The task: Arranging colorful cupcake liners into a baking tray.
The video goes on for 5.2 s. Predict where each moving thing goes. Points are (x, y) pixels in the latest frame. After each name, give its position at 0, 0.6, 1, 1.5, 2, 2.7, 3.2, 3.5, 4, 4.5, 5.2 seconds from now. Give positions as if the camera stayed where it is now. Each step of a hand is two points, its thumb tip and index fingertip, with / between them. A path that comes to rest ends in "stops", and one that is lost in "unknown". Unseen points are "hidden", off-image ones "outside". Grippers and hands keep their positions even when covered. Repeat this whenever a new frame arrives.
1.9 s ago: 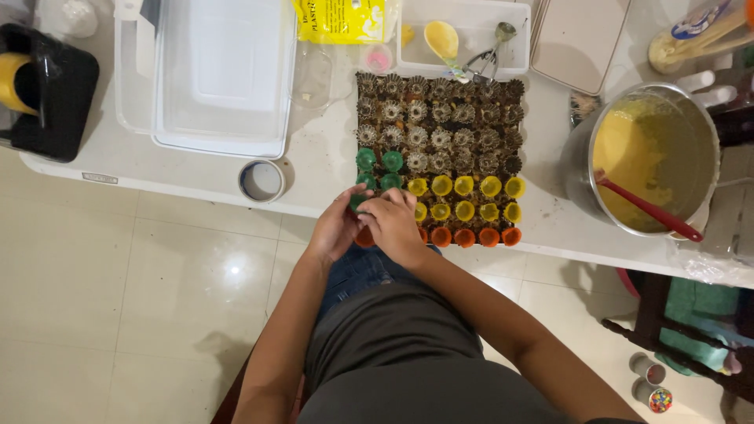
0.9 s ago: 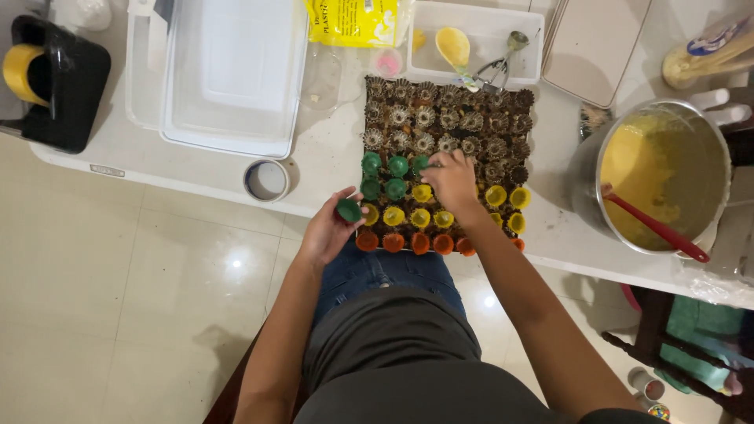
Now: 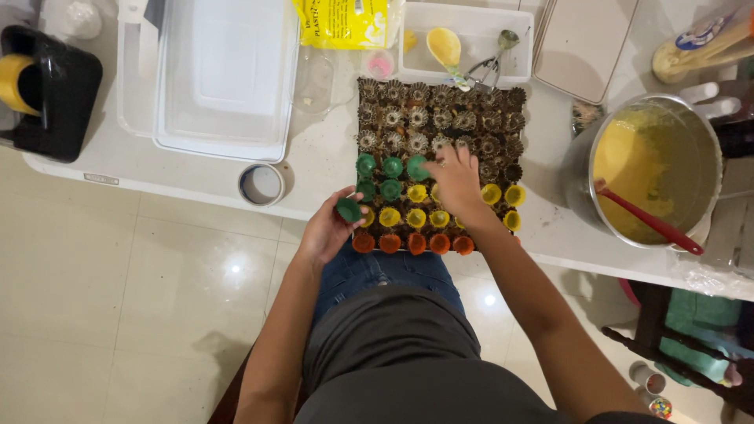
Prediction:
stack of cupcake liners: (348, 210) (388, 208) (399, 206) (374, 214) (379, 217) (417, 206) (434, 211) (436, 209) (424, 210) stops
green cupcake liner: hidden hidden (417, 200) (445, 167) (446, 168) stops
green cupcake liner: hidden hidden hidden hidden hidden hidden hidden (443, 205) (468, 163) (461, 169) (463, 170)
left hand: (333, 193)/(354, 189) (381, 192)/(401, 192) (391, 186)/(411, 186) (358, 203)/(374, 193) (366, 204)/(379, 195) (407, 193)/(420, 185) (422, 195)/(431, 187) (423, 190)/(435, 186) (413, 193)/(424, 188) stops
right hand: (445, 182)/(423, 171) (389, 226)/(392, 219) (421, 211)/(423, 210) (458, 176)/(447, 172) (460, 180)/(448, 176) (425, 223)/(424, 211) (446, 223)/(445, 218) (449, 221)/(453, 211) (474, 177)/(469, 169) (474, 183)/(460, 178) (468, 182)/(471, 175)

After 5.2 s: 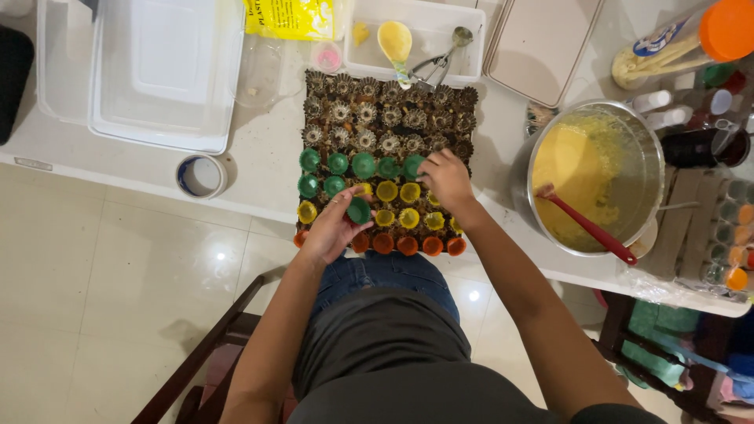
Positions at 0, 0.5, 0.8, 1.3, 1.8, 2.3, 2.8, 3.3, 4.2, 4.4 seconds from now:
green cupcake liner: hidden (429, 156) (439, 171) (438, 171) (437, 170) (436, 168) (436, 168) hidden hidden hidden
right hand: (419, 180)/(421, 173) (436, 167)/(435, 165) (450, 180)/(445, 179) (451, 182)/(436, 174) (448, 179)/(436, 171) (445, 178)/(437, 176) (448, 177)/(436, 173) (443, 177)/(414, 165) (434, 178)/(415, 170) (434, 176)/(414, 162)

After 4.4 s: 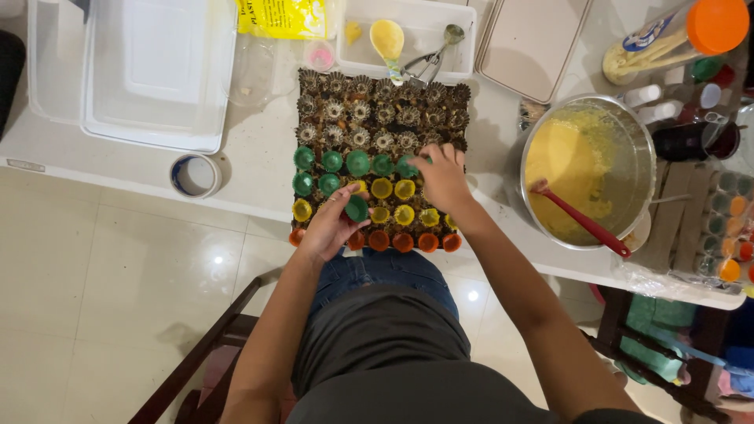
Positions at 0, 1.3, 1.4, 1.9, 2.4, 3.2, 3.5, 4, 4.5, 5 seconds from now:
stack of cupcake liners: (356, 208) (386, 209) (385, 209) (375, 206) (372, 205) (367, 212) (367, 212) (367, 209) stops
green cupcake liner: hidden hidden (420, 190) (458, 163) (455, 171) stops
left hand: (343, 191)/(358, 184) (377, 188)/(394, 188) (376, 187)/(391, 186) (367, 187)/(382, 185) (363, 186)/(379, 184) (357, 191)/(372, 188) (359, 191)/(374, 189) (357, 189)/(372, 187) stops
right hand: (430, 177)/(409, 163) (400, 222)/(400, 217) (428, 201)/(424, 203) (459, 174)/(465, 166) (467, 177)/(469, 170) (462, 155)/(451, 152) (461, 158)/(450, 155) (443, 173)/(447, 170) (441, 172)/(448, 173) (442, 174)/(456, 181)

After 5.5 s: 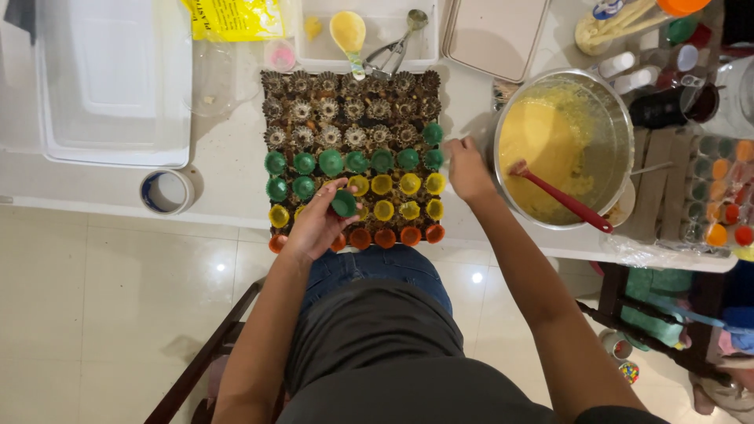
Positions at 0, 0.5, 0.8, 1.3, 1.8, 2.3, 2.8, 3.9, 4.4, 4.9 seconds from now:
stack of cupcake liners: (343, 204) (344, 204) (345, 206) (343, 205) (351, 204) (360, 201) (354, 207) (337, 218) stops
green cupcake liner: hidden hidden hidden hidden hidden hidden (389, 170) (411, 138) stops
left hand: (329, 185)/(346, 180) (331, 186)/(347, 181) (331, 186)/(348, 181) (328, 185)/(345, 180) (337, 185)/(360, 182) (348, 184)/(366, 180) (341, 188)/(357, 182) (322, 203)/(336, 195) stops
right hand: (455, 155)/(445, 145) (436, 170)/(435, 165) (446, 164)/(431, 159) (446, 172)/(430, 166) (383, 196)/(386, 180) (360, 223)/(366, 212) (395, 183)/(392, 185) (425, 152)/(413, 149) (432, 156)/(413, 148) (426, 153)/(411, 146)

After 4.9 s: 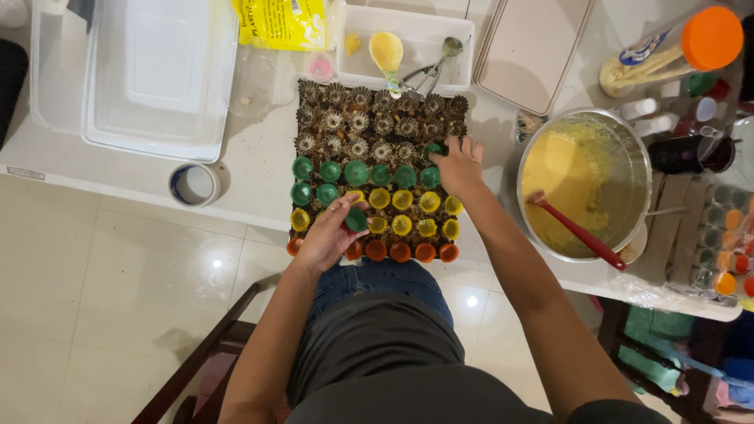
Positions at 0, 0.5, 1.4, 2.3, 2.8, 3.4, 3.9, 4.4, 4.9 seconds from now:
green cupcake liner: hidden hidden hidden hidden hidden hidden hidden (359, 215) (404, 145)
left hand: (344, 203)/(359, 194) (344, 202)/(358, 195) (345, 202)/(359, 195) (340, 205)/(354, 198) (340, 204)/(353, 197) (339, 200)/(355, 193) (342, 199)/(357, 191) (348, 201)/(358, 194) (331, 205)/(341, 197)
right hand: (444, 165)/(430, 158) (458, 166)/(434, 156) (456, 166)/(432, 157) (451, 167)/(430, 160) (453, 166)/(428, 156) (426, 159)/(417, 149) (362, 230)/(362, 225) (368, 232)/(371, 229) (417, 152)/(409, 148)

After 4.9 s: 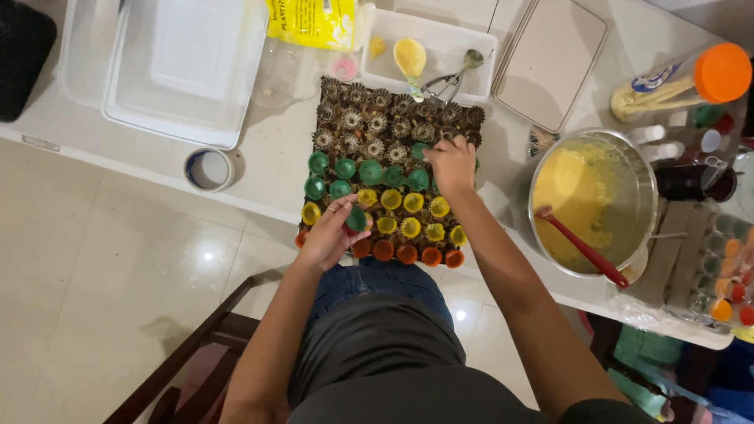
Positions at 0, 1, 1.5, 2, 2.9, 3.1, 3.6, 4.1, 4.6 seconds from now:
right hand: (431, 160)/(424, 155) (433, 168)/(424, 167) (437, 166)/(424, 162) (445, 169)/(424, 164) (444, 167)/(424, 162) (447, 168)/(427, 161) (355, 229)/(357, 216) (361, 222)/(372, 211) (364, 225)/(369, 212)

